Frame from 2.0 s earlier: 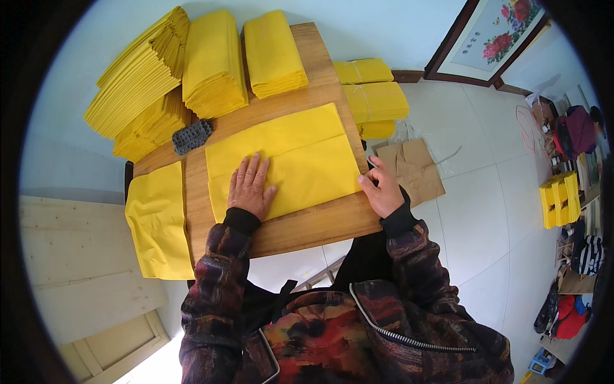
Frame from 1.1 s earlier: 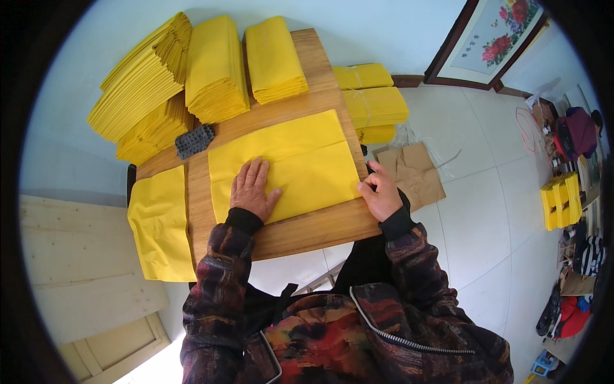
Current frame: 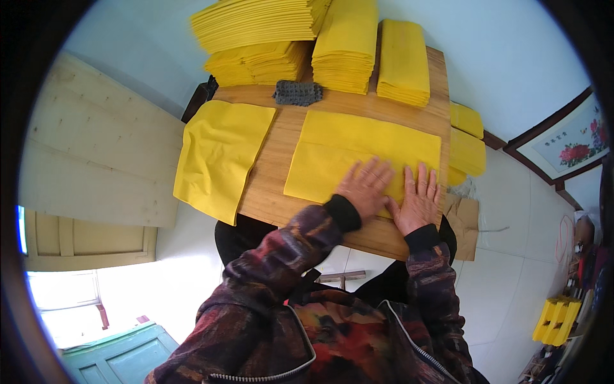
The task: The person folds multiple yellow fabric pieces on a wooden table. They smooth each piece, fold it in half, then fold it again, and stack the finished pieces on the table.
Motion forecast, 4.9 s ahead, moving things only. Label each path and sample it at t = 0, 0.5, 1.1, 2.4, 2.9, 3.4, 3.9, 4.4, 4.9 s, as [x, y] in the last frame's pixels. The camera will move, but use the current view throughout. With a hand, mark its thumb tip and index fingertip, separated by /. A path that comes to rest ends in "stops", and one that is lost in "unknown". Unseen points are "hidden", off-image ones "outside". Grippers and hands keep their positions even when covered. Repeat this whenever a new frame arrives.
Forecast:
yellow fabric piece: [365, 161] [369, 164] [367, 165] [354, 175] [355, 178] [381, 189] [366, 203] stops
right hand: [388, 199]/[409, 169] [385, 195]/[406, 167] [403, 200]/[425, 174] [392, 196]/[400, 176] [398, 201]/[406, 180] [404, 230]/[415, 209] [383, 234]/[389, 208] [383, 237]/[394, 207] [414, 259]/[412, 237]

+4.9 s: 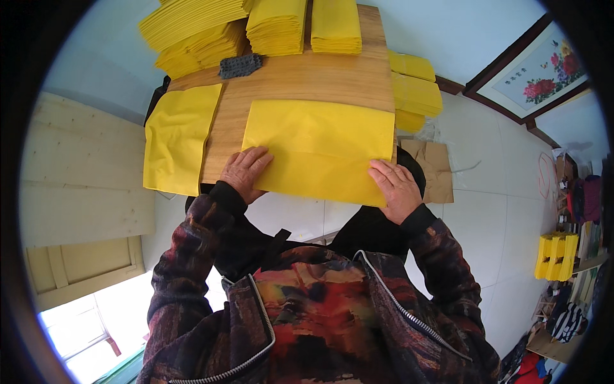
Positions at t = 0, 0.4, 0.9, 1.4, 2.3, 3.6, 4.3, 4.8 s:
left hand: [265, 188]/[270, 157] [255, 193]/[265, 173] [252, 173]/[255, 166] [255, 152]/[255, 147] [254, 146]/[245, 143] [257, 144]/[244, 129] [315, 146]/[312, 123] [309, 146]/[307, 122]
right hand: [381, 195]/[372, 172] [388, 195]/[377, 180] [383, 179]/[385, 172] [383, 154]/[382, 147] [381, 147]/[390, 152] [330, 158]/[336, 135] [331, 157]/[335, 133] [331, 171]/[332, 144]

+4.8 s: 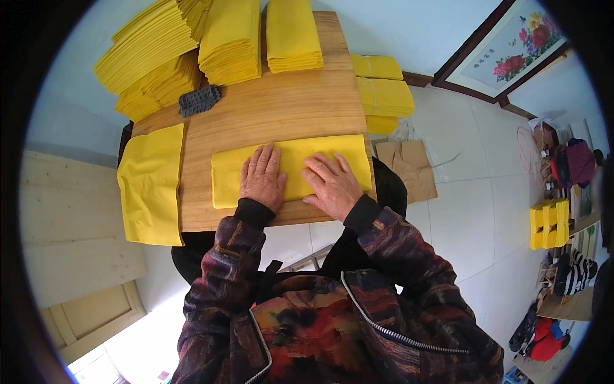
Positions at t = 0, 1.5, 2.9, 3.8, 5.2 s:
left hand: [282, 175]/[276, 150] [262, 179]/[243, 152] [256, 178]/[239, 153] [251, 173]/[233, 152] unknown
right hand: [309, 199]/[305, 172] [316, 179]/[319, 150] [292, 178]/[303, 144] [334, 168]/[346, 137] [299, 175]/[313, 140]

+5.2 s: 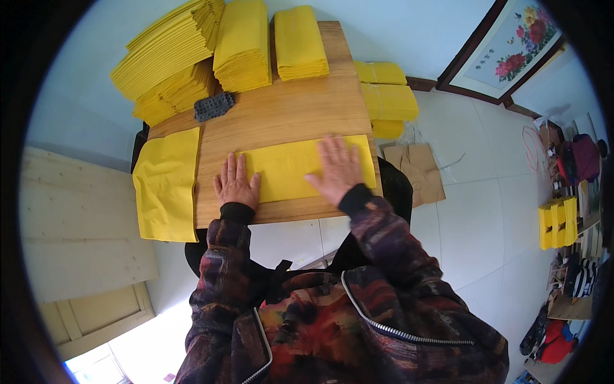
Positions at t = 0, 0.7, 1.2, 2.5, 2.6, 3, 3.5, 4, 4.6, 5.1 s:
yellow fabric piece: [296, 171] [323, 186] [339, 196] [304, 31] [301, 31] [300, 35] [299, 33] stops
right hand: [309, 175]/[322, 142] [336, 231]/[335, 227] [347, 220]/[344, 221] [323, 42]/[322, 39] [319, 40]/[318, 38] [316, 44]/[317, 41] [316, 40]/[320, 32] [313, 39]/[312, 35] [314, 34]/[311, 26] [314, 34]/[309, 28]

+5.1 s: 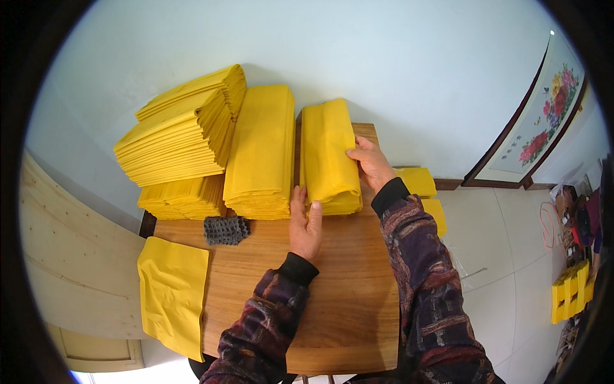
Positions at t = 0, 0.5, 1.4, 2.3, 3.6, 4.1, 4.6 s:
yellow fabric piece: [330, 150] [329, 152] [330, 166] stops
left hand: [317, 202]/[299, 187] [315, 205]/[296, 188] [315, 269]/[312, 252] [258, 344]/[253, 345] [187, 349]/[170, 339] [180, 347]/[174, 329] [183, 340]/[190, 330]
right hand: [347, 149]/[341, 138] [343, 151]/[350, 154] [360, 211]/[363, 214] [241, 227]/[240, 220] [213, 340]/[204, 335] [208, 337]/[202, 335] [202, 333]/[203, 329]

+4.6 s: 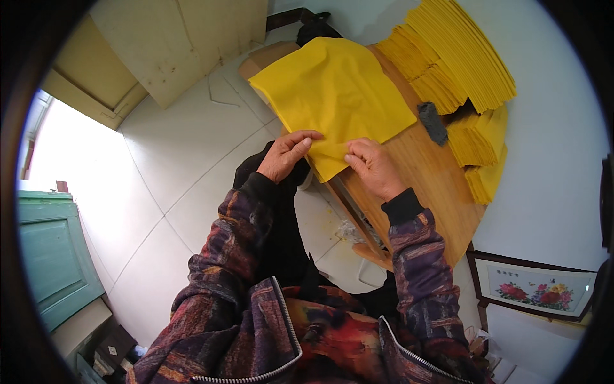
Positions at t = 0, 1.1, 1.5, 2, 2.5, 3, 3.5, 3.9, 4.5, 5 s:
left hand: [311, 142]/[321, 141] [314, 140]/[318, 142] [314, 145]/[320, 142] [315, 141]/[320, 142] [314, 138]/[318, 143] [316, 141]/[321, 146] [316, 146]/[321, 145] [316, 143]/[321, 144] [316, 142]/[320, 147] [309, 143]/[310, 148]
right hand: [348, 157]/[351, 156] [344, 168]/[348, 164] [346, 163]/[351, 157] [345, 170]/[344, 164] [344, 173]/[342, 161] [349, 169]/[350, 166] [345, 161]/[351, 160] [342, 178]/[341, 167] [346, 167]/[350, 167] [393, 140]/[393, 138]

